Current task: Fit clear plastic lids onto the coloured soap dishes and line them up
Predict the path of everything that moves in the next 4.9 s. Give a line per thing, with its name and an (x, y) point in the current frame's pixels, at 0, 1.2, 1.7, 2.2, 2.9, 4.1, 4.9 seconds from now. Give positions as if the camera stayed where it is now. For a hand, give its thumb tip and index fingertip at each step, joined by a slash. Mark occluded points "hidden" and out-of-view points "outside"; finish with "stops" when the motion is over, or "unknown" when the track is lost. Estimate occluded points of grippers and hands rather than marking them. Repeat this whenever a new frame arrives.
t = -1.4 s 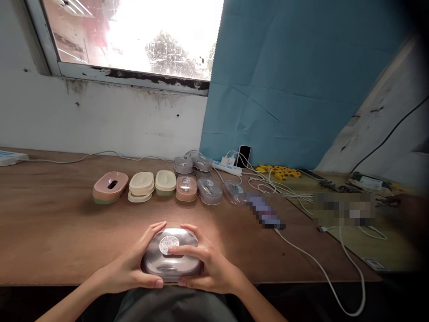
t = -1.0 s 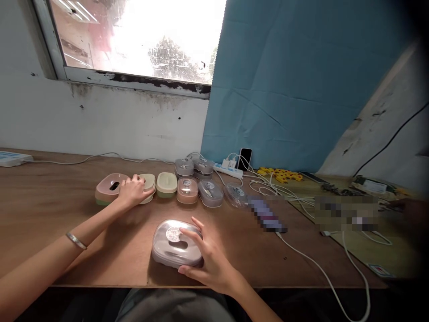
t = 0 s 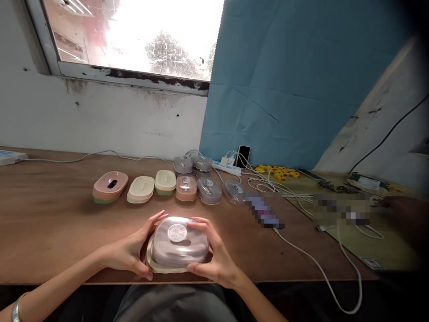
grey soap dish with clear lid: (180, 242) (172, 245) (173, 243) (173, 243) (173, 239) (176, 238) (215, 174)
left hand: (153, 278)/(165, 211) (158, 266)/(163, 219) (157, 263)/(162, 215) (158, 260)/(163, 216) (161, 262)/(164, 212) (155, 245)/(159, 215) (153, 240)/(158, 229)
right hand: (190, 267)/(189, 225) (181, 268)/(179, 226) (181, 265)/(182, 225) (181, 264)/(183, 224) (181, 258)/(185, 222) (189, 269)/(188, 228) (212, 184)/(228, 177)

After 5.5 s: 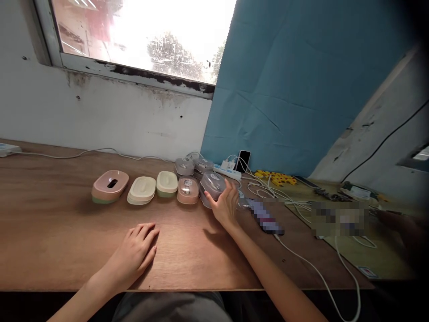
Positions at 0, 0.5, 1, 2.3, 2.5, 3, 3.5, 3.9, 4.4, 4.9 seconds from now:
pink soap dish: (110, 184) (110, 182) hidden (171, 235) (171, 236) (174, 239) (173, 244) (173, 252) (167, 257) (167, 257)
cream soap dish tray: (167, 181) (167, 181) (166, 202) (170, 251) (172, 253) (175, 257) hidden hidden hidden hidden
clear plastic lid: (240, 197) (240, 197) (240, 197) (240, 197) (240, 197) (240, 196) (174, 237) (173, 245) (168, 252) (168, 254)
left hand: (155, 245)/(161, 233) (138, 194)/(136, 185) unknown
right hand: (208, 191)/(225, 180) (171, 193)/(166, 187) (177, 215)/(172, 215) (178, 252)/(174, 213) (195, 225)/(195, 201) (237, 196)/(250, 185) (186, 261)/(175, 232) (186, 277)/(172, 235) (175, 285)/(186, 223) (182, 280)/(183, 227)

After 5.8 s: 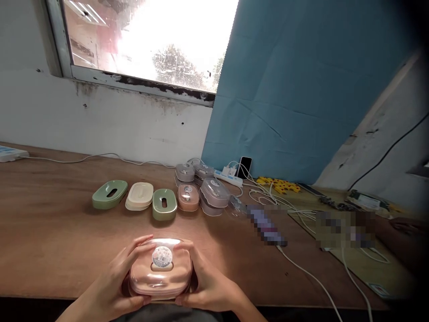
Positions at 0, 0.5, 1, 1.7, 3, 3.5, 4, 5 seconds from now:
pink soap dish: (161, 271) (157, 273) (156, 273) (177, 231) (189, 189) stops
clear plastic lid: (161, 265) (157, 267) (157, 266) (178, 225) (189, 184) stops
green soap dish: (164, 204) (164, 204) (164, 204) (164, 204) (173, 216) (177, 220) (177, 220) (180, 208)
left hand: (146, 290)/(154, 247) (141, 297)/(149, 248) (143, 297)/(149, 248) (139, 262)/(142, 235) (152, 260)/(158, 238) (146, 208)/(143, 197) (148, 208)/(143, 204) unknown
right hand: (180, 308)/(175, 250) (179, 303)/(171, 245) (178, 305)/(171, 245) (181, 254)/(192, 219) (179, 230)/(183, 224) unknown

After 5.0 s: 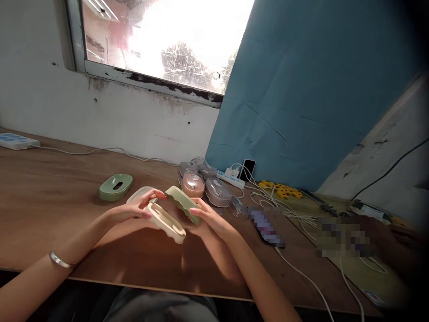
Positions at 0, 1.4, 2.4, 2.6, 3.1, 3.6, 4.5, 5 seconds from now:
green soap dish: (183, 205) (171, 223) (171, 225) (172, 226) (172, 229) (171, 231) (172, 230) (175, 230)
clear plastic lid: (237, 207) (237, 207) (237, 207) (237, 207) (237, 207) (237, 207) (237, 207) (177, 208)
right hand: (188, 210)/(185, 202) (178, 243)/(173, 208) (179, 242)/(175, 206) (181, 244)/(175, 206) (180, 248)/(173, 208) (179, 249)/(172, 208) (232, 200)/(244, 201) (183, 227)/(184, 199)

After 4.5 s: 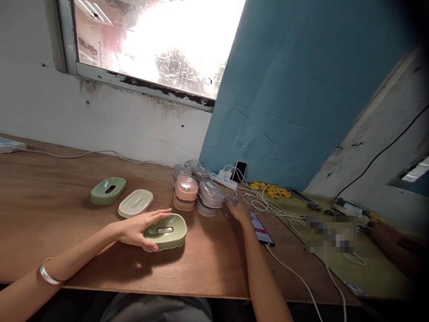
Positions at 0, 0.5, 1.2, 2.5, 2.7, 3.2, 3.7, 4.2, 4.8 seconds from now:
green soap dish: (166, 232) (169, 232) (170, 231) (162, 214) (163, 220) (155, 227) (153, 227) (161, 184) (161, 184)
clear plastic lid: (230, 207) (171, 210) (169, 226) (162, 210) (163, 215) (156, 222) (154, 222) (161, 180) (161, 180)
left hand: (157, 251)/(173, 214) (158, 248)/(163, 195) (155, 248)/(167, 203) (159, 230)/(160, 199) (160, 228)/(160, 204) (144, 239)/(148, 216) (147, 228)/(147, 211) (133, 189)/(131, 188) (123, 184)/(102, 180)
right hand: (225, 201)/(236, 201) (177, 228)/(178, 200) (174, 251)/(164, 220) (173, 225)/(170, 215) (157, 242)/(161, 222) (154, 246)/(155, 233) (148, 260)/(142, 259) (153, 243)/(154, 224) (154, 243)/(154, 225)

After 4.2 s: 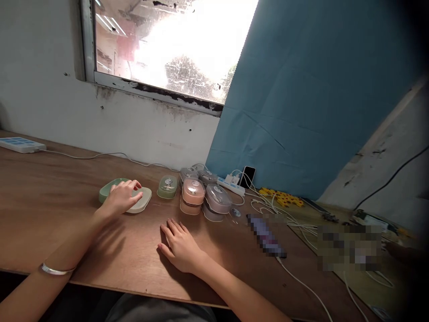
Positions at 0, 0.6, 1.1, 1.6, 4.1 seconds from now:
green soap dish: (113, 190) (122, 186) (142, 195) (152, 204) (170, 226)
cream soap dish tray: (139, 200) (139, 200) (139, 200) (158, 216) (179, 246)
clear plastic lid: (235, 215) (235, 215) (235, 215) (235, 215) (247, 202)
left hand: (142, 191)/(140, 190) (132, 186)/(112, 180) (148, 199)/(135, 187) (147, 211)/(154, 204) (157, 242)/(171, 207)
right hand: (159, 246)/(161, 226) (160, 246)/(161, 227) (159, 246)/(161, 229) (160, 246)/(161, 230) (242, 198)/(257, 197)

